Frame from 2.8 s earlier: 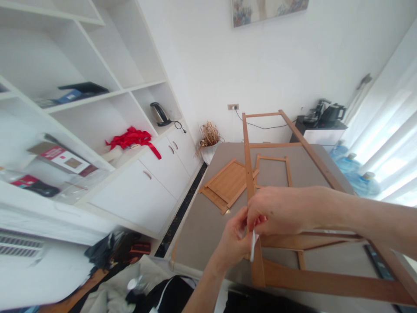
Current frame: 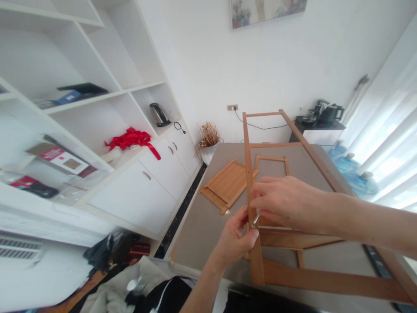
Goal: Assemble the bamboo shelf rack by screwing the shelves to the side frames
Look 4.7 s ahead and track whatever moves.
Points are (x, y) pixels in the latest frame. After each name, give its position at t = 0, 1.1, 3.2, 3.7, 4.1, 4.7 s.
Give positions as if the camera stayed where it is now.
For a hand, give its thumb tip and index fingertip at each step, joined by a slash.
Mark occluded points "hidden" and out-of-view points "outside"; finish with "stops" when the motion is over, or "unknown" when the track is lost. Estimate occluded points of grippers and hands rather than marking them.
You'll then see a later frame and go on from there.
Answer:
bamboo side frame with attached shelf: (301, 237) (306, 241) (305, 238) (308, 240) (308, 237) (307, 217)
metal hex key: (256, 219) (239, 221) (253, 224) (255, 241) (243, 231) (246, 227)
left hand: (259, 233)/(263, 214) (259, 234)/(260, 220) (263, 227)/(264, 210) (261, 228)/(263, 217) (260, 222)/(257, 217) (260, 220)/(263, 203)
right hand: (260, 214)/(262, 219) (255, 227)/(244, 231) (269, 233)/(266, 245) (260, 227)/(256, 238) (252, 223)/(250, 230) (256, 183)/(240, 182)

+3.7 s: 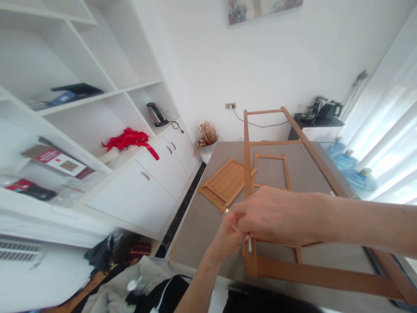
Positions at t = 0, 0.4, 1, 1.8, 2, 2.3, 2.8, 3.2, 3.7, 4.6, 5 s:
bamboo side frame with attached shelf: (302, 240) (302, 237) (301, 217) (306, 226) (308, 227) (308, 238) (306, 241) (305, 236) (306, 225) (296, 223) (295, 224)
metal hex key: (250, 243) (238, 233) (241, 228) (241, 228) (241, 228) (240, 228) (239, 221) (238, 216) (238, 210) hidden hidden
left hand: (256, 229)/(259, 218) (254, 223)/(252, 218) (255, 221)/(258, 203) (261, 244)/(265, 214) (264, 243)/(270, 217) (260, 239)/(266, 233) (263, 237)/(271, 227) (264, 239)/(268, 207) (260, 235)/(266, 214) (258, 238)/(264, 222) (256, 238)/(262, 222)
right hand: (254, 229)/(250, 240) (246, 224)/(244, 231) (252, 183)/(235, 182) (252, 179)/(252, 182) (257, 178)/(257, 182) (251, 222)/(255, 225) unknown

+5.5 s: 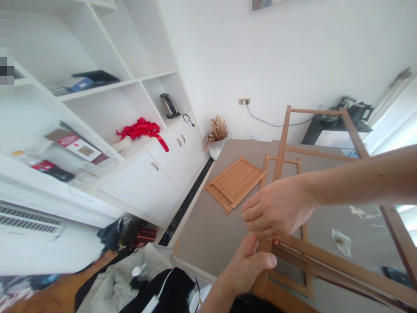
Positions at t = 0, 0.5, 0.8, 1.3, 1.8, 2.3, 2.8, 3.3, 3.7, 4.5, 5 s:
bamboo side frame with attached shelf: (328, 257) (330, 262) (333, 264) (337, 260) (340, 270) (343, 262) (338, 265) (332, 256) (328, 248) (335, 250) (333, 249)
metal hex key: hidden hidden hidden (267, 235) (267, 232) (268, 228) (268, 225) (262, 204) outside outside outside
left hand: (273, 264)/(277, 244) (273, 264)/(277, 245) (275, 263)/(279, 244) (277, 261)/(280, 245) (278, 267)/(281, 250) (279, 259)/(281, 243) (278, 259)/(283, 238) unknown
right hand: (267, 242)/(266, 232) (271, 246)/(267, 233) (269, 238)/(270, 234) (271, 233)/(272, 232) (273, 246)/(280, 244) (276, 238)/(277, 234) (271, 230)/(273, 232) (270, 212)/(259, 204) outside/(408, 274) outside outside

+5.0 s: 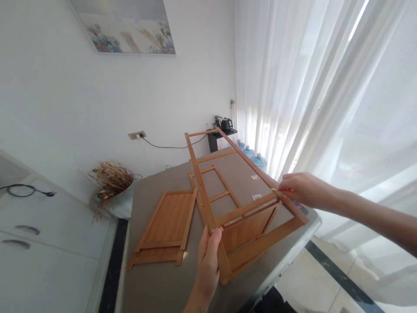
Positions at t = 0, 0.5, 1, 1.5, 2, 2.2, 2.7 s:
metal hex key: (275, 190) (286, 189) (283, 188) hidden hidden hidden hidden
right hand: (281, 189)/(284, 198) (293, 187)/(304, 197) (299, 185)/(301, 194) (295, 188)/(301, 197) unknown

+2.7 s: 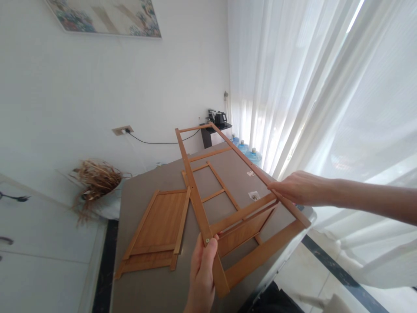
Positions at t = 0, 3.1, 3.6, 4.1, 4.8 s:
bamboo side frame with attached shelf: (242, 214) (251, 202) (228, 190) (194, 219) (111, 284)
left hand: (214, 238)/(218, 231) (211, 233)/(215, 233) (167, 233)/(181, 232) (137, 267)/(137, 268) (153, 302)/(155, 289)
right hand: (280, 192)/(278, 196) (304, 165)/(293, 174) (301, 221)/(291, 220) (271, 222)/(273, 219) (140, 245)/(160, 239)

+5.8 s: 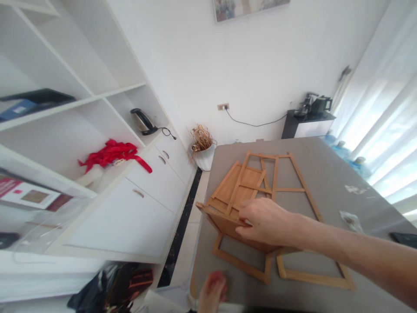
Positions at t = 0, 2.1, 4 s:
bamboo side frame with attached shelf: (245, 228) (276, 233) (276, 233)
bamboo side frame: (298, 209) (354, 139) (284, 182)

